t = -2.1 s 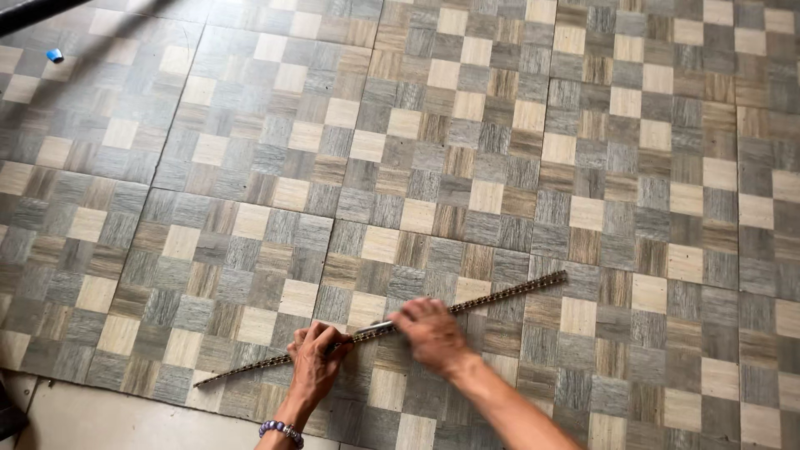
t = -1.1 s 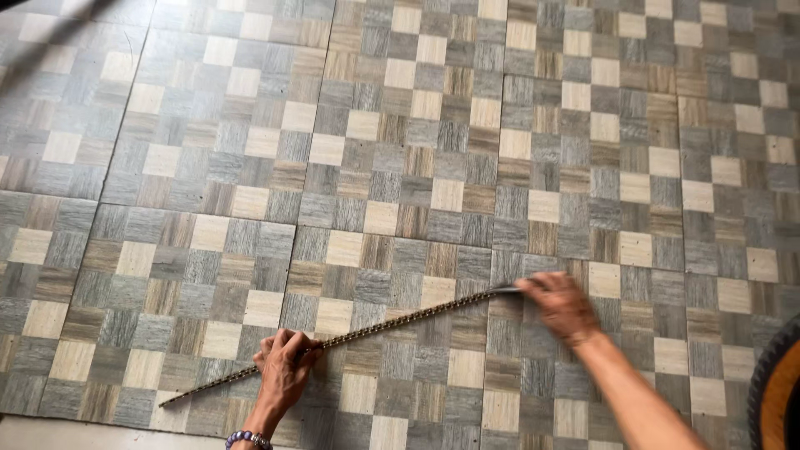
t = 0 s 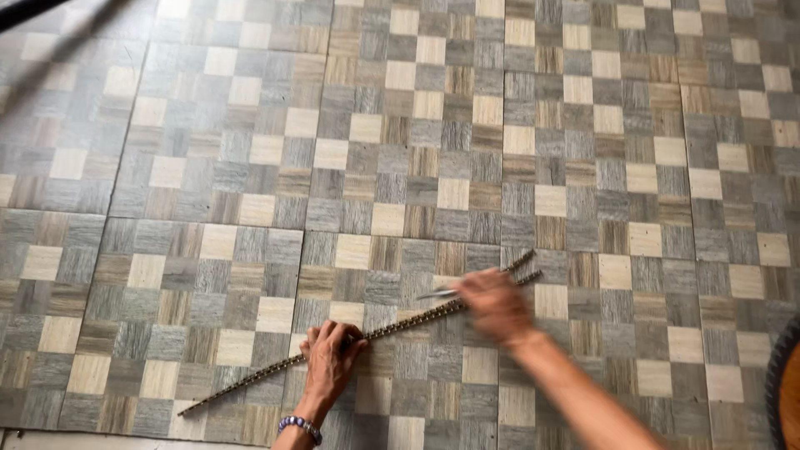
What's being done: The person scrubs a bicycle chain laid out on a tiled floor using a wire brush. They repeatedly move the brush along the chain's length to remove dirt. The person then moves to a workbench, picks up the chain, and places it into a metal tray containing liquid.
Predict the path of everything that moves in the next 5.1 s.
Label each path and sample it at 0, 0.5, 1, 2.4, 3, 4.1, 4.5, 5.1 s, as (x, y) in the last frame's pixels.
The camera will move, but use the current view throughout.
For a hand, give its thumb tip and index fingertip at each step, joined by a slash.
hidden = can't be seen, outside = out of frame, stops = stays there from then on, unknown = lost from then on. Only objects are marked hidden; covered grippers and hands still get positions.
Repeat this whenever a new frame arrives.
bicycle chain: (368, 335) (367, 343) (362, 350) (365, 347) (372, 342) (391, 334) (388, 337) (377, 330)
small wire brush: (450, 292) (571, 258) (562, 270) (487, 306) (501, 295) (517, 291) (481, 300) (545, 270)
left hand: (365, 348)/(358, 342) (366, 348)/(359, 342) (366, 350)/(360, 343) (365, 349)/(364, 338) (451, 318)/(448, 303) (459, 311)/(457, 309) (459, 306)/(458, 306) (458, 304)/(455, 303)
right hand: (476, 294)/(454, 290) (579, 263)/(561, 254) (574, 269)/(545, 264) (522, 286)/(499, 286) (537, 286)/(510, 278) (541, 288)/(516, 282) (517, 285)/(496, 284) (550, 284)/(547, 276)

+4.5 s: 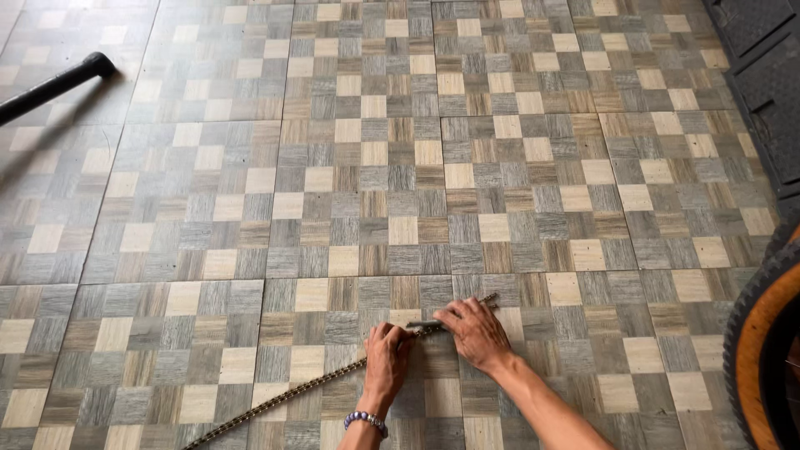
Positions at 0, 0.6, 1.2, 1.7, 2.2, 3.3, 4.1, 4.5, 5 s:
bicycle chain: (342, 371) (332, 366) (389, 340) (388, 337) (388, 336) (409, 332) (413, 326) (413, 337) (420, 334)
small wire brush: (431, 325) (492, 289) (481, 282) (468, 292) (467, 296) (503, 276) (433, 305) (524, 281) (534, 277)
left hand: (411, 333)/(410, 333) (409, 331)/(407, 330) (376, 347)/(377, 340) (380, 343)/(377, 344) (378, 342)/(375, 344) (393, 339)/(392, 326) (348, 360)/(345, 360) (348, 359)/(346, 357) (350, 359)/(349, 351)
right hand: (462, 306)/(445, 307) (496, 302)/(494, 295) (495, 295)/(480, 288) (480, 296)/(467, 298) (486, 297)/(473, 297) (523, 278)/(510, 270) (452, 305)/(437, 306) (534, 286)/(518, 277) (556, 282)/(535, 269)

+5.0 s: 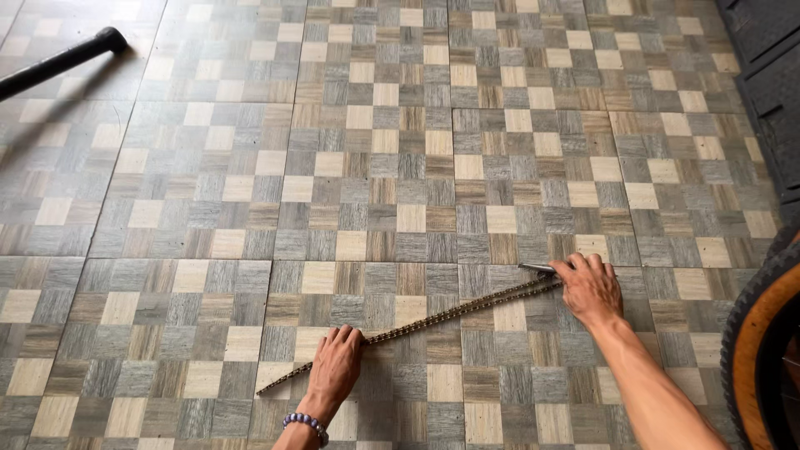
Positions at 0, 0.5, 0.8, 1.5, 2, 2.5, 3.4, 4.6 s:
bicycle chain: (429, 321) (435, 314) (439, 313) (437, 311) (467, 307) (474, 305) (473, 300) (478, 294)
small wire brush: (544, 269) (450, 305) (517, 275) (448, 309) (495, 271) (447, 315) (447, 299) (421, 313)
left hand: (359, 342)/(357, 335) (399, 329)/(398, 321) (402, 326)/(400, 322) (400, 327)/(400, 322) (431, 322)/(426, 309) (379, 335)/(375, 334) stops
right hand: (566, 275)/(545, 261) (480, 301)/(458, 297) (529, 281)/(514, 275) (489, 309)/(461, 301) (519, 278)/(506, 265) (476, 309)/(453, 306) (473, 300)/(456, 296) (459, 300)/(442, 297)

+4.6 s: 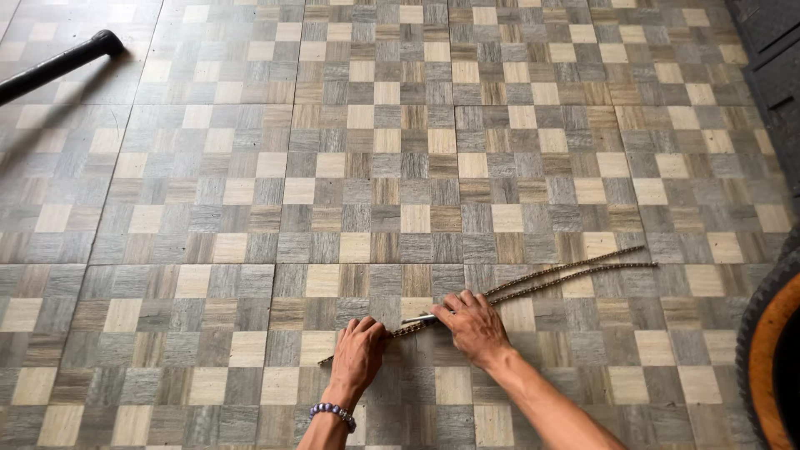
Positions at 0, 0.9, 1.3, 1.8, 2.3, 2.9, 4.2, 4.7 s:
bicycle chain: (485, 297) (481, 305) (480, 301) (505, 300) (516, 294) (513, 293) (561, 284) (561, 284)
small wire brush: (428, 318) (522, 280) (515, 283) (485, 285) (426, 322) (462, 314) (538, 301) (538, 301)
left hand: (385, 336)/(383, 335) (386, 334)/(381, 335) (386, 336)/(383, 336) (418, 335)/(413, 318) (371, 349)/(369, 349) (371, 349)/(366, 348) (613, 353)/(615, 350) unknown
right hand: (466, 305)/(449, 302) (528, 288)/(516, 282) (533, 290)/(515, 280) (513, 285)/(498, 275) (461, 317)/(437, 313) (487, 313)/(468, 304) (664, 410)/(666, 408) unknown

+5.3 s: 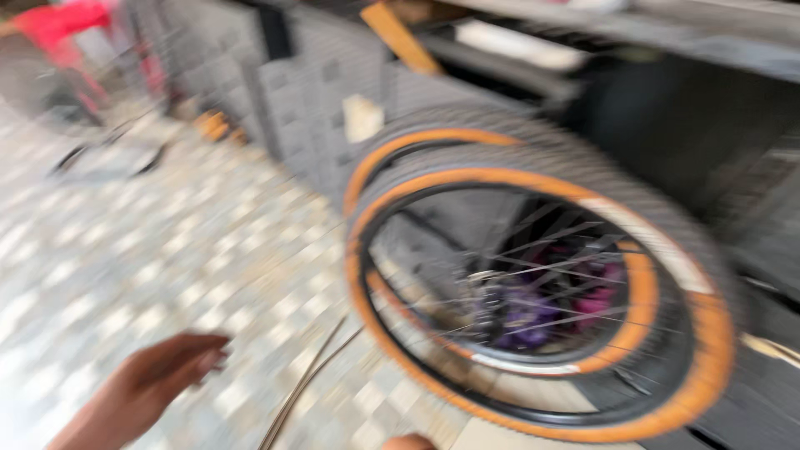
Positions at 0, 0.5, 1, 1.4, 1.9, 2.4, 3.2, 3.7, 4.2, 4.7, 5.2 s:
small wire brush: outside outside outside outside (196, 441) (214, 427) (271, 383) (247, 401) (250, 421) outside outside
left hand: (209, 352)/(217, 344) (198, 449)/(198, 433) outside outside/(240, 449) (236, 438)/outside outside outside outside outside stops
right hand: (672, 224)/(683, 219) outside/(176, 444) outside/(294, 439) outside/(297, 436) (283, 437)/(289, 413) (268, 427)/(266, 414) (304, 379)/(297, 379) (295, 383)/(280, 386) (299, 405)/(286, 402) (253, 441)/outside (246, 438)/(236, 448)

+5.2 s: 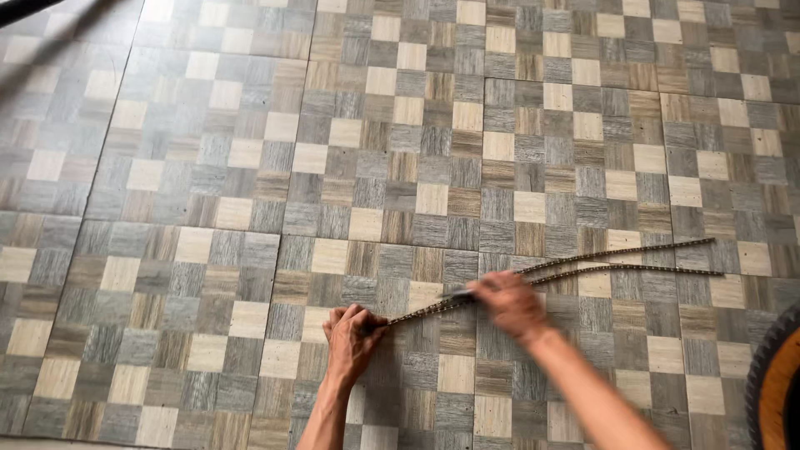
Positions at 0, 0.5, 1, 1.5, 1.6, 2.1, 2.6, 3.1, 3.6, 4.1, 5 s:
bicycle chain: (538, 274) (539, 274) (539, 278) (537, 276) (535, 279) (540, 273) (514, 291) (498, 292) (494, 294) stops
small wire brush: (464, 296) (460, 298) (447, 309) (441, 306) (486, 289) (474, 295) (560, 265) (504, 289) (487, 294) (464, 301) (487, 282)
left hand: (387, 331)/(383, 325) (390, 330)/(384, 325) (391, 332)/(385, 326) (390, 333)/(384, 326) (390, 333)/(383, 326) (392, 331)/(386, 326) (362, 331)/(356, 314) (387, 324)/(390, 319) (385, 323)/(389, 318) stops
right hand: (488, 290)/(473, 289) (486, 290)/(473, 288) (473, 297)/(461, 301) (475, 291)/(456, 292) (512, 284)/(491, 278) (491, 296)/(481, 291) (583, 273)/(567, 260) (524, 288)/(512, 284) (507, 290)/(497, 291) (490, 293)/(482, 299) (501, 283)/(502, 289)

